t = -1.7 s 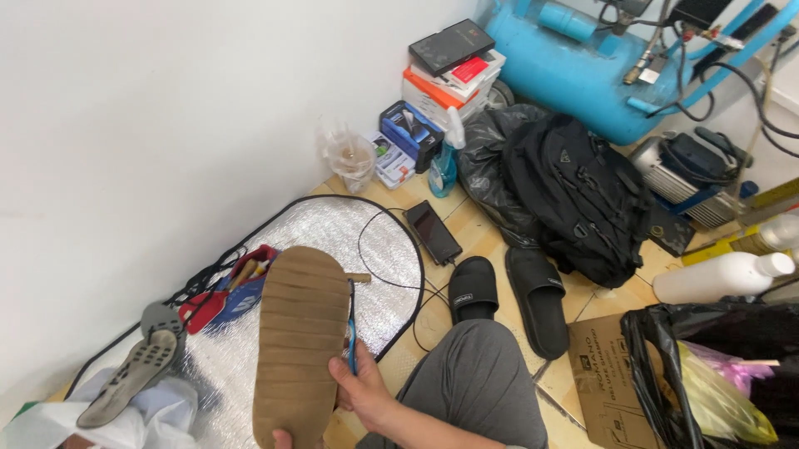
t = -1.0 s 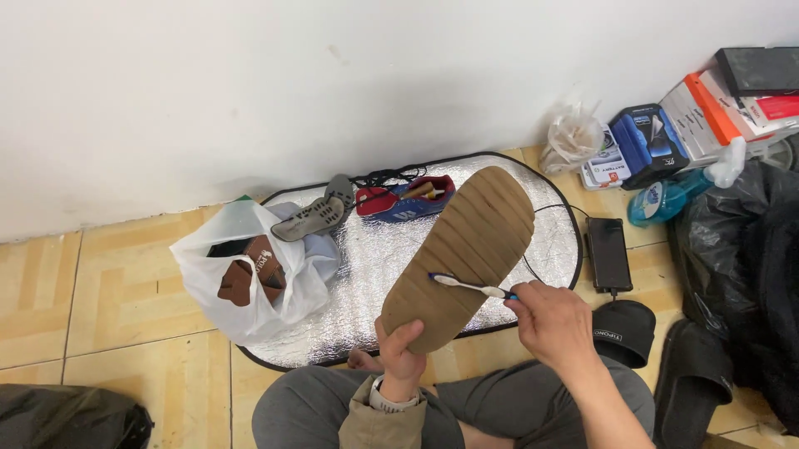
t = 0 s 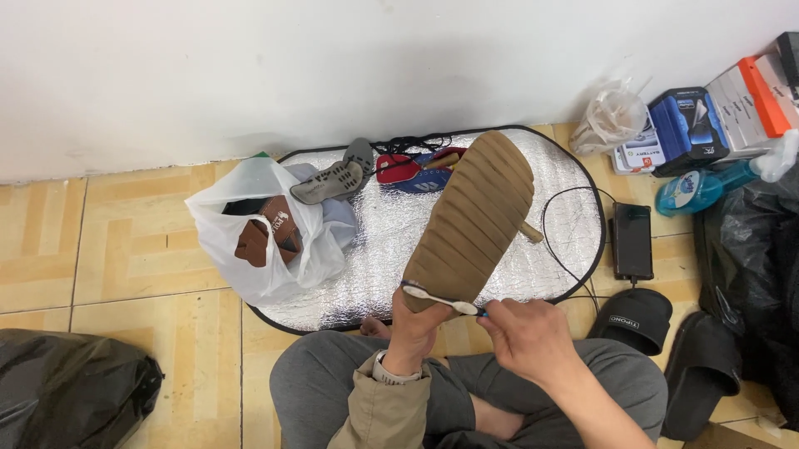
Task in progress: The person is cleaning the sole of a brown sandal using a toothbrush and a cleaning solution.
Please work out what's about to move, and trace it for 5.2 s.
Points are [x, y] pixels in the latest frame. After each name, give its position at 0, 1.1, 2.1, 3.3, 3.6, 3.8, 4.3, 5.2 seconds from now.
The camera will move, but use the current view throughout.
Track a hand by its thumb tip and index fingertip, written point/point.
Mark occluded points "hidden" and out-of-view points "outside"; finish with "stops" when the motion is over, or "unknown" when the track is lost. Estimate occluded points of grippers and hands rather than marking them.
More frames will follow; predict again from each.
brown slide sandal: [469, 224] [433, 212] [461, 228] [481, 264] [482, 264] [473, 269] [473, 267] [483, 239]
blue and white toothbrush: [451, 303] [491, 279] [476, 324] [512, 248] [501, 244] [483, 254] [526, 251] [526, 254]
left hand: [449, 310]/[437, 273] [434, 298]/[419, 263] [444, 321]/[441, 283] [483, 331]/[497, 302] [516, 351]/[526, 324] [488, 314]/[501, 313] [457, 260]/[425, 251] [469, 241]/[435, 243]
right hand: [491, 312]/[500, 314] [534, 293]/[544, 291] [534, 307]/[547, 307] [500, 278]/[496, 277] [502, 274]/[506, 259] [495, 271]/[489, 253] [537, 275]/[528, 286] [544, 280]/[540, 280]

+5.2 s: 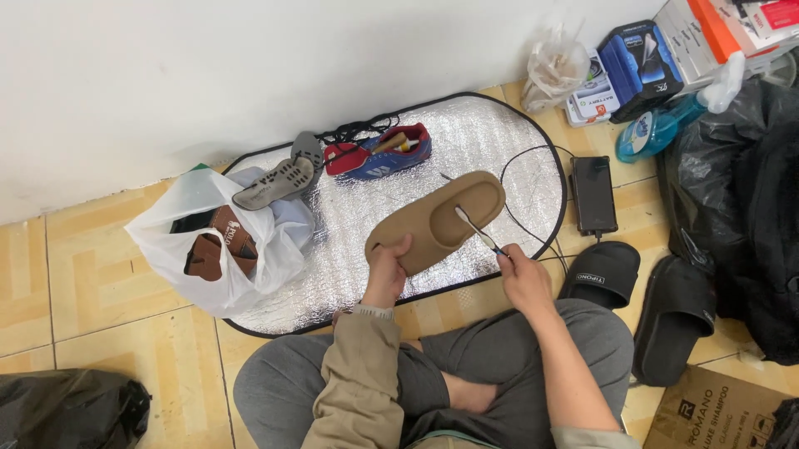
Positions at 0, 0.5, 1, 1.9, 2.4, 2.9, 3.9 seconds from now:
brown slide sandal: [437, 224] [389, 221] [397, 227] [384, 254] [371, 264] [386, 266] [373, 270]
blue and white toothbrush: [481, 233] [498, 209] [440, 251] [423, 274] [443, 261] [443, 276] [470, 230]
left hand: [419, 229]/[393, 234] [363, 247]/[349, 236] [361, 267]/[351, 252] [376, 304]/[364, 295] [373, 316]/[355, 297] [385, 315]/[369, 311] [378, 310]/[368, 311]
right hand: [501, 258]/[498, 258] [523, 230]/[522, 226] [487, 260]/[484, 253] [471, 290]/[464, 279] [480, 287]/[473, 279] [484, 305]/[479, 290] [488, 272]/[480, 264]

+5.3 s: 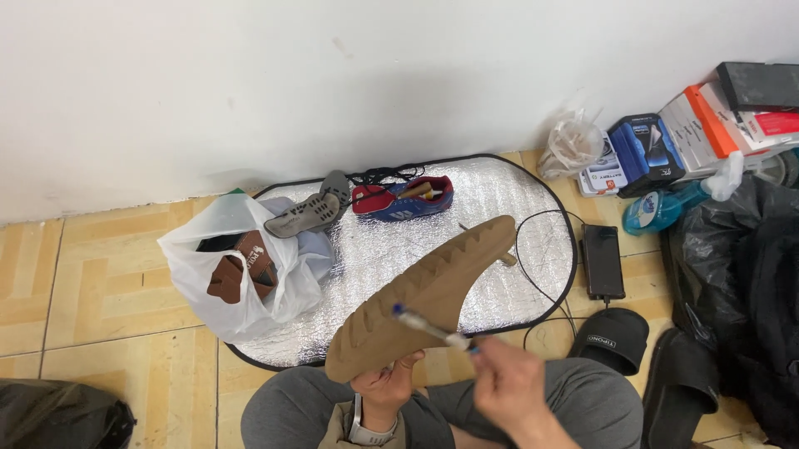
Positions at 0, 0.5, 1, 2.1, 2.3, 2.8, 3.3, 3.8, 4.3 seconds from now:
brown slide sandal: [418, 299] [409, 295] [408, 290] [396, 294] [399, 292] [409, 283] [424, 288] [440, 295] [444, 308]
blue and white toothbrush: [439, 333] [417, 360] [424, 335] [500, 266] [500, 268] [473, 296] [490, 272] [521, 286] [537, 274]
left hand: [412, 348]/[402, 344] [405, 340]/[395, 334] [401, 340]/[391, 332] [395, 347]/[383, 340] [388, 347]/[378, 338] [378, 303]/[383, 298] [389, 310]/[398, 303] [399, 322]/[409, 319] [397, 333]/[407, 330]
right hand: [487, 352]/[477, 345] [469, 371]/[464, 357] [473, 347]/[466, 339] [518, 298]/[513, 291] [512, 290]/[506, 293] [483, 316]/[478, 323] [497, 303]/[488, 308] [549, 300]/[548, 302] [563, 303]/[559, 310]

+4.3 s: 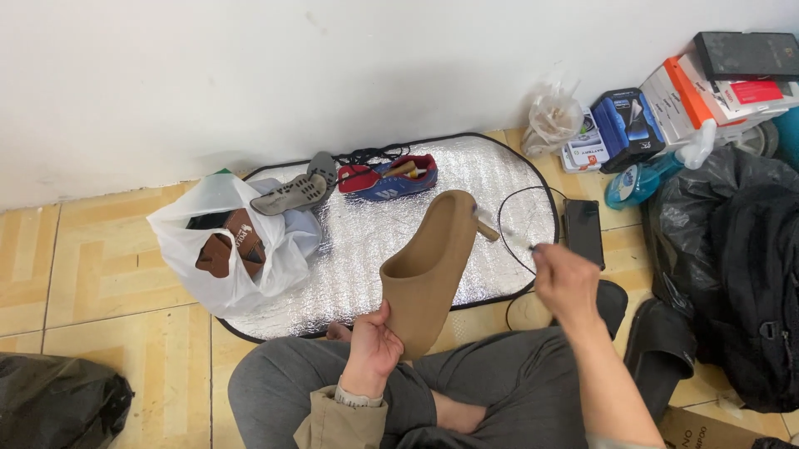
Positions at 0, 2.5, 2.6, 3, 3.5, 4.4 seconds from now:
brown slide sandal: [428, 273] hidden [399, 264] [405, 273] [406, 274] [418, 265]
blue and white toothbrush: [511, 232] [465, 293] [461, 300] [458, 306] [455, 303] [443, 276]
right hand: [535, 259]/[531, 266] [481, 314]/[485, 312] [477, 319]/[482, 319] [473, 324]/[479, 322] [472, 319]/[478, 318] [468, 296]/[468, 300]

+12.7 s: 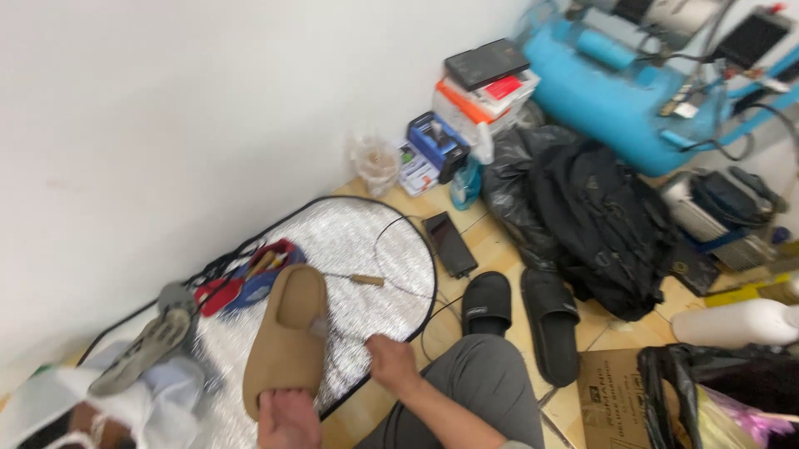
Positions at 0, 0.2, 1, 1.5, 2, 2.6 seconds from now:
brown slide sandal: [287, 343] [268, 335] [180, 339] [189, 339] [220, 356] [223, 362]
blue and white toothbrush: [345, 334] [332, 354] [292, 314] [255, 360] [279, 344] [294, 327]
left hand: [276, 395]/[283, 378] [245, 389]/[257, 390] [188, 408]/[181, 359] [221, 395]/[200, 395] [222, 417]/[209, 401] [218, 430]/[211, 415]
right hand: [376, 350]/[374, 350] [363, 351]/[365, 351] [315, 345]/[315, 349] [300, 368]/[301, 368] [307, 364]/[309, 367] [326, 340]/[328, 349]

